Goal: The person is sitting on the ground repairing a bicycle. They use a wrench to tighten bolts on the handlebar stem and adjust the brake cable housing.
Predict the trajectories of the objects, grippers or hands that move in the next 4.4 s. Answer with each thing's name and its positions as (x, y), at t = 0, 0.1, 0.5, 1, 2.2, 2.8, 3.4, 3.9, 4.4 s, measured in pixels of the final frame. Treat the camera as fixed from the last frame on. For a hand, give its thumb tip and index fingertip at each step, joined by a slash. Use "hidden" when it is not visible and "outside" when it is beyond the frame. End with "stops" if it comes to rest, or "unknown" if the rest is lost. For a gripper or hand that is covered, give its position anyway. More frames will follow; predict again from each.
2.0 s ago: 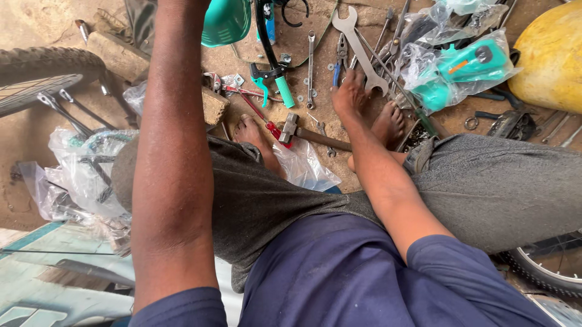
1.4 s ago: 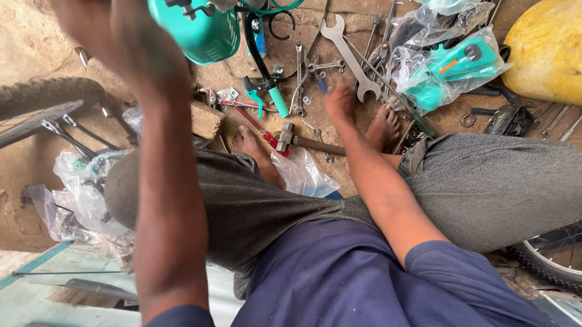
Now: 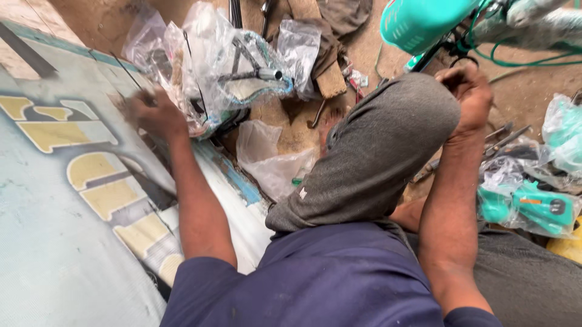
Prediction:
plastic-wrapped bicycle mudguard with wire stays: (186, 86) (178, 74) (190, 66) (361, 54) (425, 54) outside outside outside outside
left hand: (163, 93)/(153, 94) (172, 102)/(157, 104) (166, 93)/(171, 92) (315, 64)/(330, 22) (577, 77)/outside (525, 179)/(544, 161) (564, 52)/(524, 6) (568, 43)/(552, 17) (527, 23)/(534, 28)
right hand: (471, 70)/(450, 76) (462, 69)/(442, 78) (487, 82)/(475, 87) (568, 138)/(580, 131) (502, 135)/(559, 83) outside outside outside outside

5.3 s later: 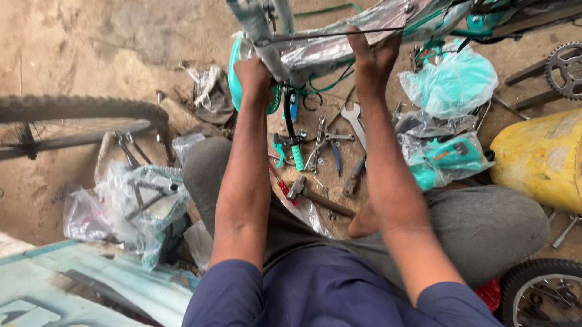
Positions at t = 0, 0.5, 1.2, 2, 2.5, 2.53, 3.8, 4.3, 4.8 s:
plastic-wrapped bicycle mudguard with wire stays: (373, 32) (359, 36) (369, 27) (371, 26) (370, 25) (371, 25) (366, 26) (368, 16) (369, 10)
right hand: (360, 43)/(373, 30) (319, 102)/(316, 92) (298, 64)/(295, 58) (297, 58)/(294, 64) (298, 67)/(292, 66) (297, 71)/(291, 71) (294, 59)/(291, 62) (291, 55)/(288, 63) (289, 56)/(287, 60)

